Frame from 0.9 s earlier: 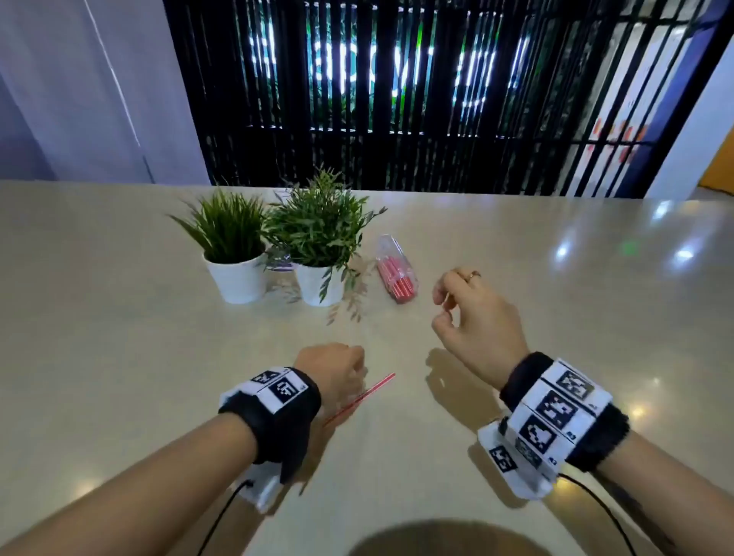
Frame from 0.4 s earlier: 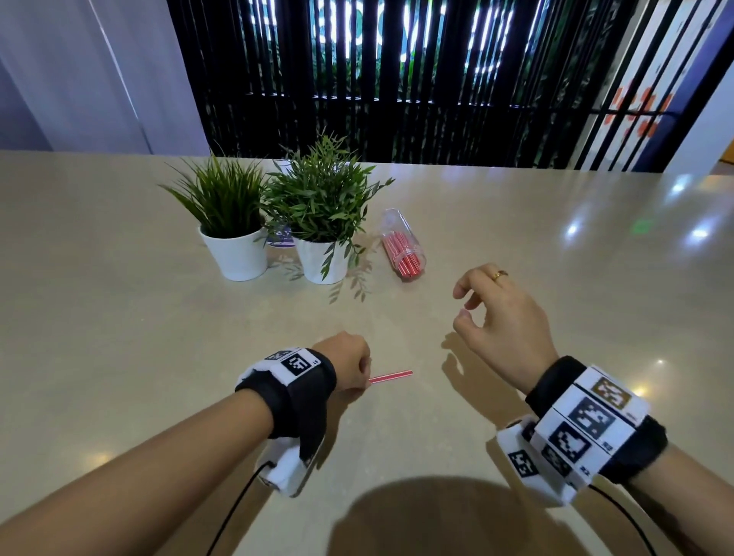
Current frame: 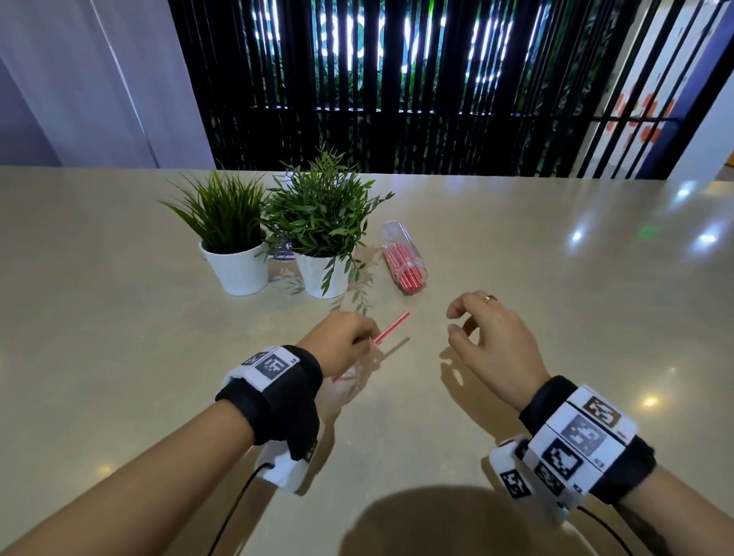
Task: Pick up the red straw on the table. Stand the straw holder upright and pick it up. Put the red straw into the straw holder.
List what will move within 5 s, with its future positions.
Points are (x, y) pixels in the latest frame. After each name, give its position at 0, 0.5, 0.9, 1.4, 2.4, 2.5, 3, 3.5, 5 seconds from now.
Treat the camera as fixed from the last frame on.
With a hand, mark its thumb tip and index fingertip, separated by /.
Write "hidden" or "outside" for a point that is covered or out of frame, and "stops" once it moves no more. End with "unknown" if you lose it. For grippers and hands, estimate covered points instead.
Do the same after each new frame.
red striped straw: (375, 340) (362, 273) (360, 258) (356, 261) (354, 232) (357, 230) (373, 220) (381, 203) hidden
clear straw holder jar with red straws: (403, 259) (403, 259) (403, 259) (405, 256) (414, 228) (420, 220) (412, 239) (422, 227) (413, 270)
left hand: (372, 339)/(376, 338) (365, 272)/(366, 275) (362, 256)/(363, 260) (357, 262)/(361, 264) (356, 232)/(362, 235) (358, 231)/(364, 231) (381, 225)/(389, 232) (392, 205)/(401, 212) (410, 146)/(389, 128)
right hand: (452, 326)/(447, 321) (429, 268)/(418, 249) (431, 268)/(396, 237) (417, 266)/(385, 256) (405, 206)/(391, 185) (413, 193)/(400, 188) (392, 197)/(410, 191) (411, 205)/(418, 185) (405, 251)/(402, 217)

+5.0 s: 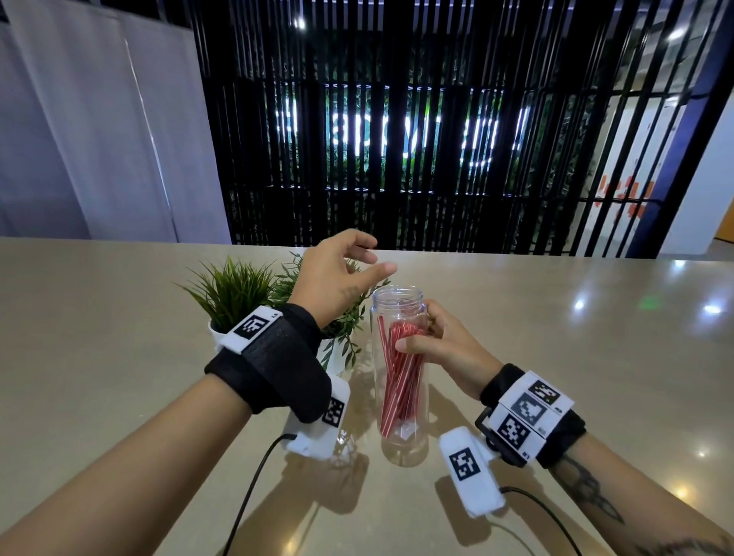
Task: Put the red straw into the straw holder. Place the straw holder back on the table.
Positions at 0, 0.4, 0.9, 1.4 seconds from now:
clear straw holder jar with red straws: (400, 366) (405, 343) (400, 373) (406, 313)
left hand: (397, 257)/(380, 240) (417, 343)/(402, 289) (423, 388)/(388, 310) (401, 345)/(386, 288)
right hand: (394, 344)/(393, 310) (399, 322)/(409, 290) (409, 370)/(407, 330) (403, 319)/(421, 289)

